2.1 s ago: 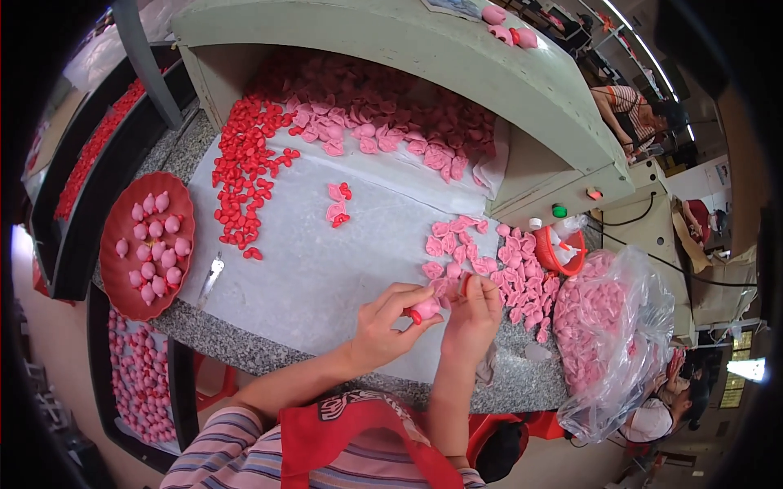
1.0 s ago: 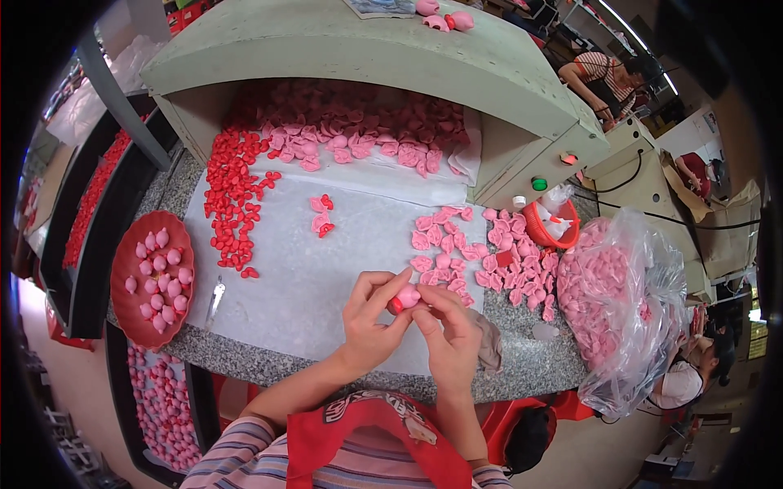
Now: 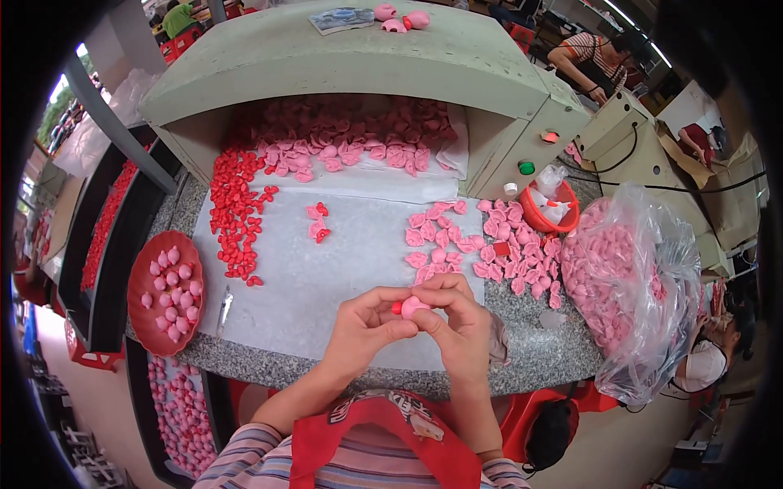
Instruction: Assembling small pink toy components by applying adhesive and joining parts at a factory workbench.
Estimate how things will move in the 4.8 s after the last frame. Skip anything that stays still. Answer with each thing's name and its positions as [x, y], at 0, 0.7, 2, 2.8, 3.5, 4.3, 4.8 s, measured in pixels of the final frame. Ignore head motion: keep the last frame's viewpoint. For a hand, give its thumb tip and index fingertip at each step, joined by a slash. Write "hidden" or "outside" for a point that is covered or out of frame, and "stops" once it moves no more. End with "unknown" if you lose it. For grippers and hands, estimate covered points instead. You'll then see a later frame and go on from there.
round pink toy with red feet: [411, 308] [402, 313] [404, 312] [402, 325] [400, 301] [390, 308] [170, 257]
left hand: [409, 321]/[409, 282] [377, 314]/[409, 306] [402, 328]/[401, 291] [399, 337]/[399, 310] [376, 299]/[400, 296] [371, 310]/[391, 292] [197, 254]/[182, 243]
right hand: [419, 311]/[420, 288] [364, 326]/[404, 263] [414, 327]/[416, 295] [401, 338]/[403, 306] [430, 302]/[416, 287] [372, 325]/[392, 285] [361, 322]/[370, 299]

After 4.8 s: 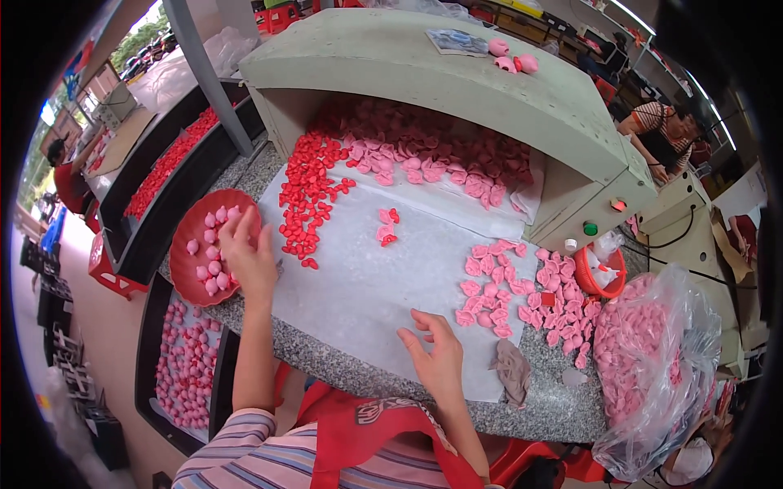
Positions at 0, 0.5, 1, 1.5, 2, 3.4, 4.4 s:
pink toy half shell with red feet: [387, 236] [393, 238] [433, 278] [461, 322] [463, 329] [440, 327] [466, 389]
translucent glue squeeze bottle: [574, 378] [574, 378] [574, 378] [570, 378] [512, 386] [563, 372] [574, 375]
left hand: [260, 220]/[248, 205] [381, 230]/[375, 230] [408, 261]/[420, 258] [442, 306]/[464, 301] [444, 313]/[469, 308] [426, 320]/[434, 310] [447, 357]/[462, 352]
right hand: [402, 332]/[416, 313] [450, 351]/[456, 338] [572, 385]/[594, 396] [562, 369]/[571, 369] [503, 394]/[533, 367] [556, 370]/[567, 372] [456, 385]/[471, 380]

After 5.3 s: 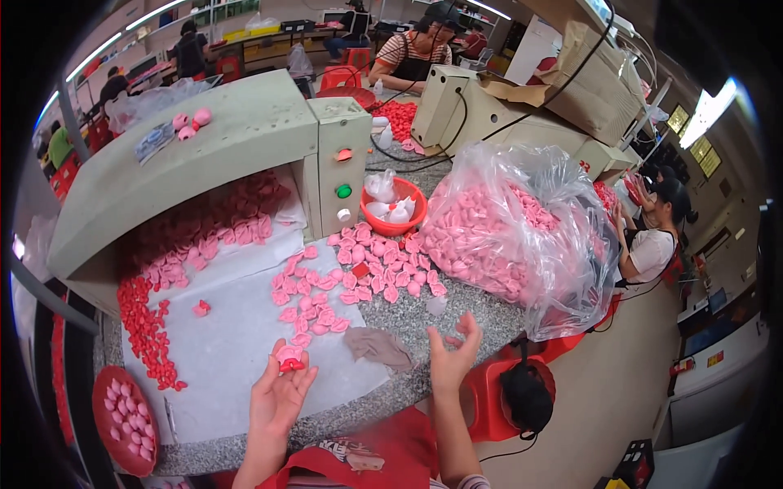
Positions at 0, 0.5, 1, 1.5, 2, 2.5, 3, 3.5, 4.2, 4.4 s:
pink toy half shell with red feet: [290, 358] [298, 362] [290, 368] [291, 371] [292, 373] [295, 374] stops
translucent glue squeeze bottle: [436, 304] [411, 329] [321, 414] [316, 413] [311, 412] [312, 414] [314, 417] [316, 415] [330, 409] [331, 409]
left hand: [267, 356]/[280, 340] [267, 361]/[288, 344] [261, 367]/[289, 350] [262, 370]/[288, 353] [264, 371]/[288, 353] [266, 374]/[291, 356] stops
right hand: [430, 329]/[460, 315] [410, 326]/[419, 320] [325, 416]/[323, 390] [318, 415]/[314, 391] [314, 412]/[311, 390] [316, 414]/[312, 393] [320, 420]/[313, 397] [320, 416]/[314, 394] [332, 411]/[328, 387] [331, 409]/[329, 387]

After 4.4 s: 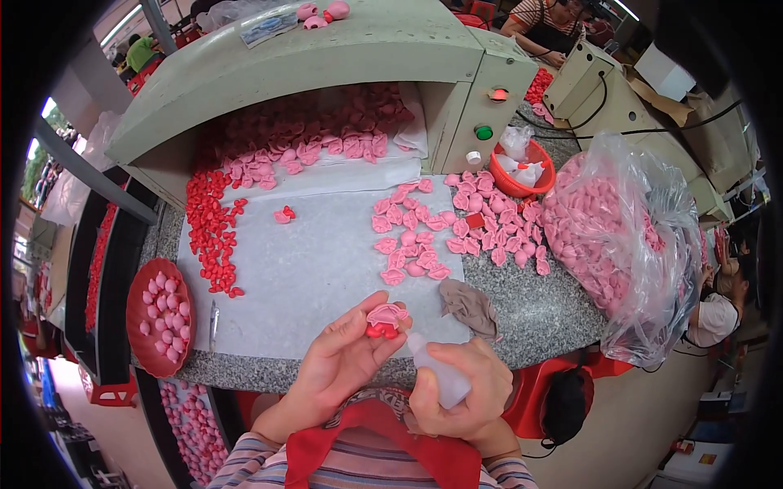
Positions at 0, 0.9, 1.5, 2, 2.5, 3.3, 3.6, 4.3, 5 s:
pink toy half shell with red feet: [387, 320] [378, 320] [373, 316] [372, 316] [371, 315] [370, 314] [370, 312] [371, 312] hidden
translucent glue squeeze bottle: [440, 374] [442, 374] [443, 374] [442, 372] [442, 374] [431, 377] [427, 380] [429, 383] [422, 390]
left hand: [358, 313]/[383, 292] [350, 316]/[370, 291] [342, 311]/[365, 290] unknown
right hand: [427, 369]/[442, 346] [428, 370]/[442, 346] [428, 367]/[443, 346] [426, 366]/[442, 344] [425, 367]/[441, 345] [415, 368]/[428, 347] [412, 372]/[424, 353] [412, 375]/[427, 354] [411, 386]/[418, 362]

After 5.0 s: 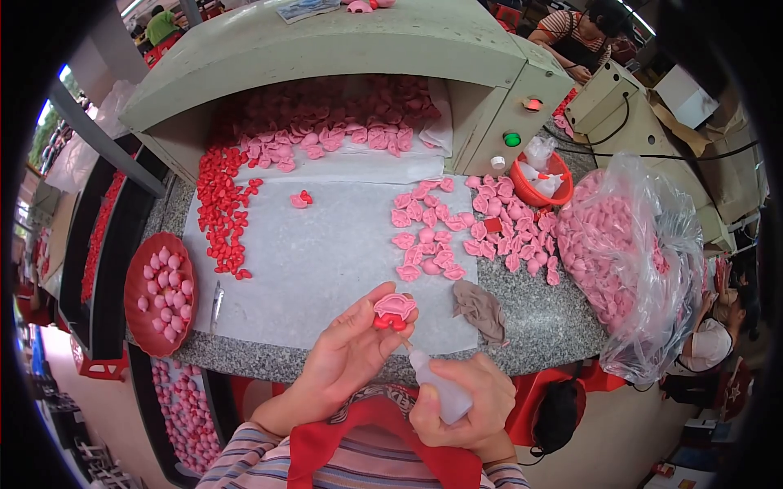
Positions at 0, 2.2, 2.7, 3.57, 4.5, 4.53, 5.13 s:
pink toy half shell with red feet: hidden hidden hidden [396, 309] [394, 281] [398, 279] [442, 303]
translucent glue squeeze bottle: [442, 390] hidden [447, 389] [479, 379] [524, 314] stops
gray-brown rag: [478, 311] [478, 311] [478, 311] [478, 311] [453, 296] [454, 294] [580, 326]

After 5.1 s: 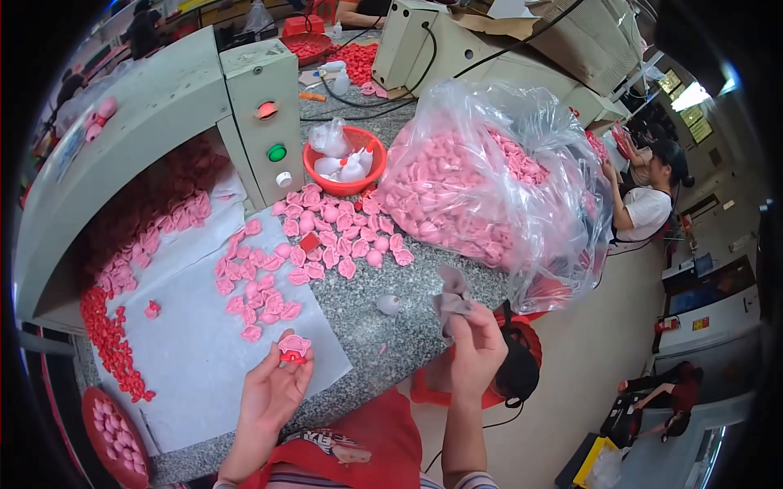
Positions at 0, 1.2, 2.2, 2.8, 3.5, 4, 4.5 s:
pink toy half shell with red feet: [294, 348] [270, 348] [243, 359] [246, 366] [247, 367] [253, 371] [254, 370]
translucent glue squeeze bottle: [389, 304] [389, 304] [324, 421] [303, 431] [313, 432] [306, 432] [320, 426]
gray-brown rag: [453, 300] [432, 282] stops
left hand: [269, 343]/[287, 330] [246, 346]/[263, 330] [213, 365]/[237, 337] [216, 370]/[237, 340] [216, 370]/[238, 343] [225, 374]/[248, 347] [223, 373]/[247, 347]
right hand: [457, 317]/[462, 310] [414, 333]/[392, 318] [323, 428]/[315, 397] [292, 429]/[282, 409] [300, 433]/[290, 412] [290, 431]/[282, 411] [307, 425]/[298, 396]

